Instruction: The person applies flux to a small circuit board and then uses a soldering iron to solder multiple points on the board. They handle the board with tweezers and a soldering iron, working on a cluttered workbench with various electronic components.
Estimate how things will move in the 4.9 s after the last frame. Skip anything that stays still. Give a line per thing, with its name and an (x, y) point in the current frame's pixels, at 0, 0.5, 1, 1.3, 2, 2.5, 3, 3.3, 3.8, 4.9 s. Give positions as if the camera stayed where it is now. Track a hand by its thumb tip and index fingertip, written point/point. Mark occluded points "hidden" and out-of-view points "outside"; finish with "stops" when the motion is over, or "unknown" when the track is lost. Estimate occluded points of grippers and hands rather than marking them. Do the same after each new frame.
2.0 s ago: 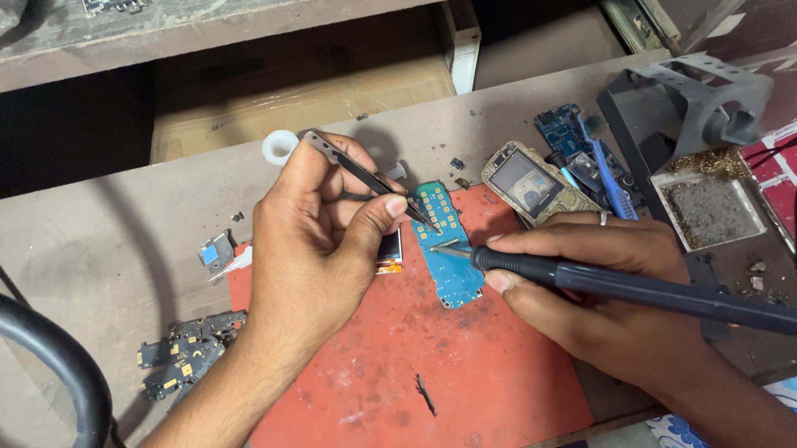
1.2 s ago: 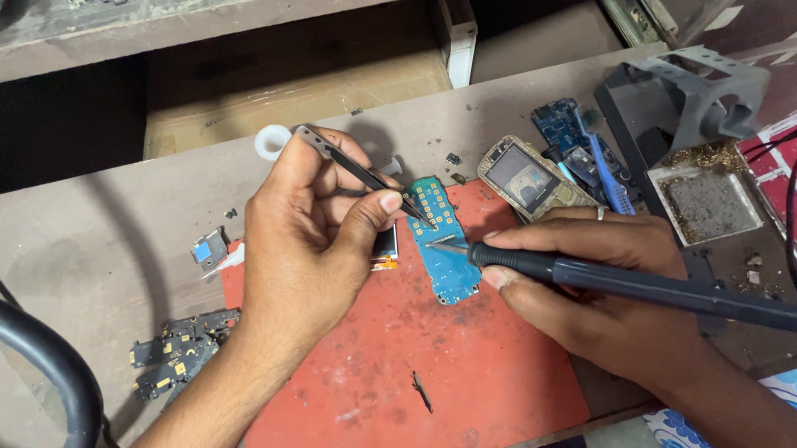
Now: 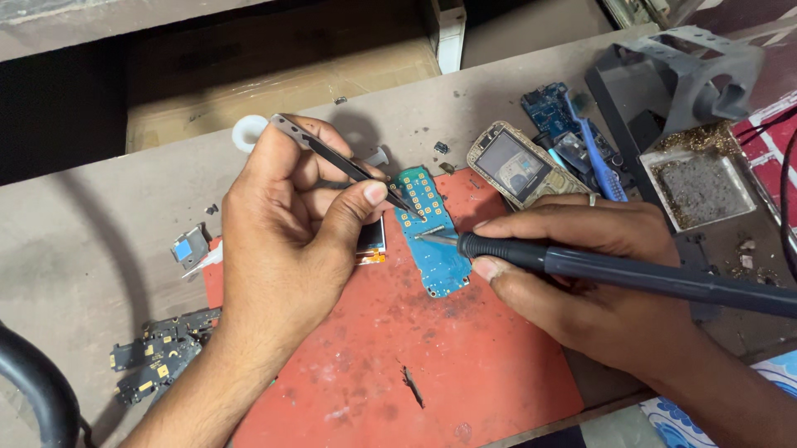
right hand: (491, 269)/(483, 231) (489, 266)/(481, 229) (491, 267)/(482, 233) (491, 267)/(481, 230) (490, 267)/(482, 227) (490, 268)/(481, 228) (497, 266)/(485, 233) (497, 266)/(486, 227) (496, 265)/(486, 229) (504, 262)/(498, 227)

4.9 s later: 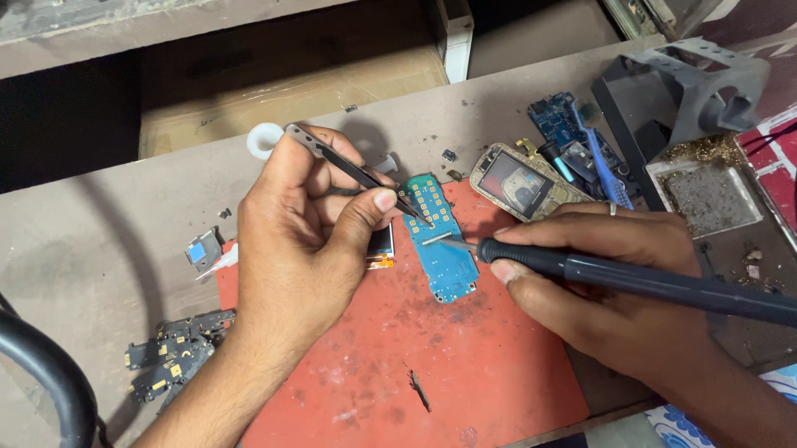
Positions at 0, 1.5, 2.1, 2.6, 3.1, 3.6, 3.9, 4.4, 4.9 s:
dark soldering iron: (619, 277) (628, 273) (629, 274) (630, 273) (625, 274) (623, 275) (619, 276) (618, 277) (654, 261)
right hand: (510, 270)/(504, 236) (520, 264)/(511, 235) (525, 262)/(516, 232) (522, 260)/(515, 233) (518, 265)/(512, 235) (516, 267)/(506, 234) (513, 269)/(504, 233) (512, 270)/(502, 233) (548, 239)/(553, 201)

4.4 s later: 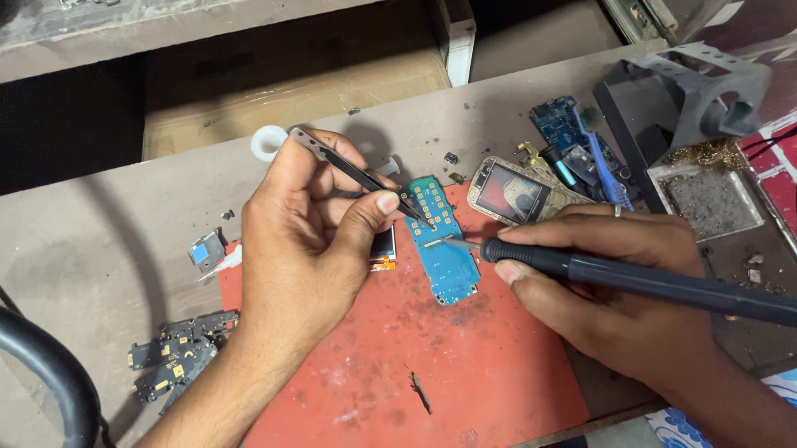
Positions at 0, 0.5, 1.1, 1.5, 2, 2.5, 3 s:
black metal tweezers: (361, 178) (361, 176) (344, 143) (392, 137) (441, 255) (434, 239) (361, 159)
dark soldering iron: (621, 279) (658, 263) (672, 260) stops
blue keypad circuit board: (440, 240) (440, 240) (440, 240) (440, 240) (446, 251) (447, 224) (440, 222)
left hand: (383, 198)/(360, 167) (385, 196)/(360, 168) (379, 177)/(387, 134) (373, 171)/(399, 149) (411, 257)/(473, 230) (435, 271)/(452, 213) (363, 174)/(377, 118)
right hand: (515, 271)/(505, 235) (551, 241)/(556, 203) (567, 236)/(574, 191) (566, 238)/(575, 195) (577, 229)/(584, 191) (572, 227)/(584, 189) (571, 226)/(585, 186)

